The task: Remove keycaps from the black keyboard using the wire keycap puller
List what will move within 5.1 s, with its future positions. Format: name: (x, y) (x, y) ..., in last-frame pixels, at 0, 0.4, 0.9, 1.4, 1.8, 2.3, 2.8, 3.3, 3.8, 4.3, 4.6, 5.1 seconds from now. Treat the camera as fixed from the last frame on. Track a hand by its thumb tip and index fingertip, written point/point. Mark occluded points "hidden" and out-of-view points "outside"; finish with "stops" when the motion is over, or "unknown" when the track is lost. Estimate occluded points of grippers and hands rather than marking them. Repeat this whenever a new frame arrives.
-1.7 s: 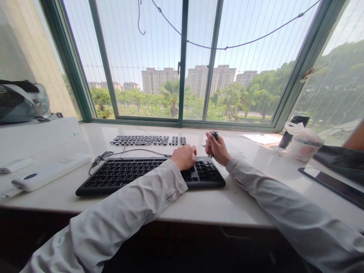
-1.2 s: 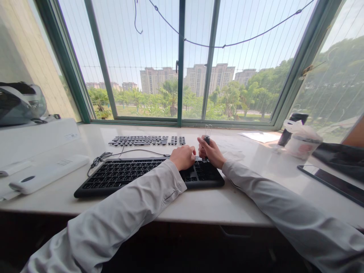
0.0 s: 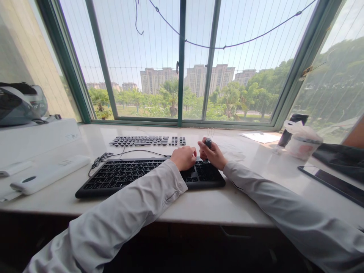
right hand: (199, 143)/(205, 148) (198, 146)/(204, 152) (198, 148)/(202, 155) (201, 143)/(205, 149) (199, 145)/(204, 150) (198, 147)/(203, 154) (203, 139)/(208, 145) (201, 138)/(206, 143) stops

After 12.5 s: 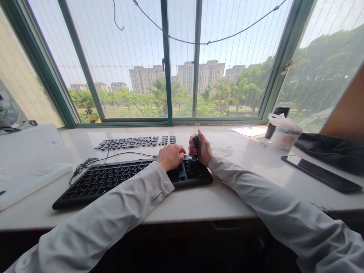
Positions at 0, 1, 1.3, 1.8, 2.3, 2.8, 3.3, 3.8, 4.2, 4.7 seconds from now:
right hand: (199, 128)/(194, 145) (189, 132)/(187, 149) (191, 131)/(188, 147) (191, 131)/(189, 147) (192, 130)/(190, 147) (192, 131)/(189, 148) (195, 131)/(195, 148) (198, 129)/(197, 146) (197, 131)/(196, 145) (195, 131)/(194, 147)

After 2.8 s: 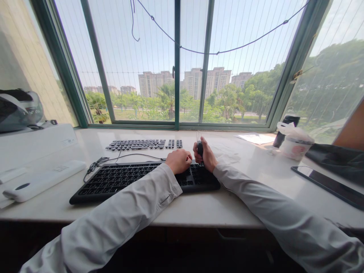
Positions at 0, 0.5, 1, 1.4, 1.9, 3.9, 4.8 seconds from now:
right hand: (201, 136)/(198, 153) (204, 136)/(203, 153) stops

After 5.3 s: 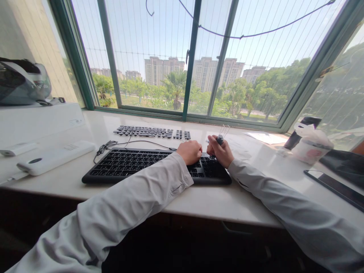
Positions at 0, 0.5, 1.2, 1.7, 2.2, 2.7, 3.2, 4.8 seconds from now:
black-handled wire keycap puller: (219, 142) (216, 139) (218, 138) (229, 138) (227, 138) (229, 134) (227, 134) (221, 140)
left hand: (201, 152)/(201, 154) (201, 153)/(200, 154) (201, 153)/(201, 153) (207, 157)/(210, 157) (207, 159)/(210, 158) (205, 158)/(206, 157) (206, 160)/(207, 160) (196, 154)/(199, 153)
right hand: (208, 137)/(213, 147) (207, 132)/(215, 142) (207, 130)/(217, 140) (220, 127)/(229, 138) (219, 128)/(226, 139) (221, 126)/(224, 136) (220, 128)/(222, 137) (210, 136)/(217, 146)

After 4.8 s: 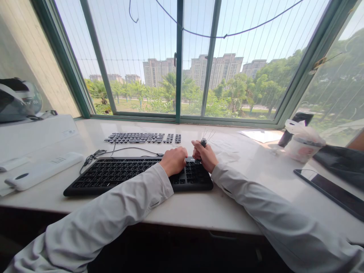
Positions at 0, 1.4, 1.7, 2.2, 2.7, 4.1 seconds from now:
right hand: (191, 141)/(200, 150) (193, 137)/(200, 144) (211, 131)/(195, 135) (210, 127)/(194, 127) (205, 130)/(192, 139) (194, 141)/(198, 148)

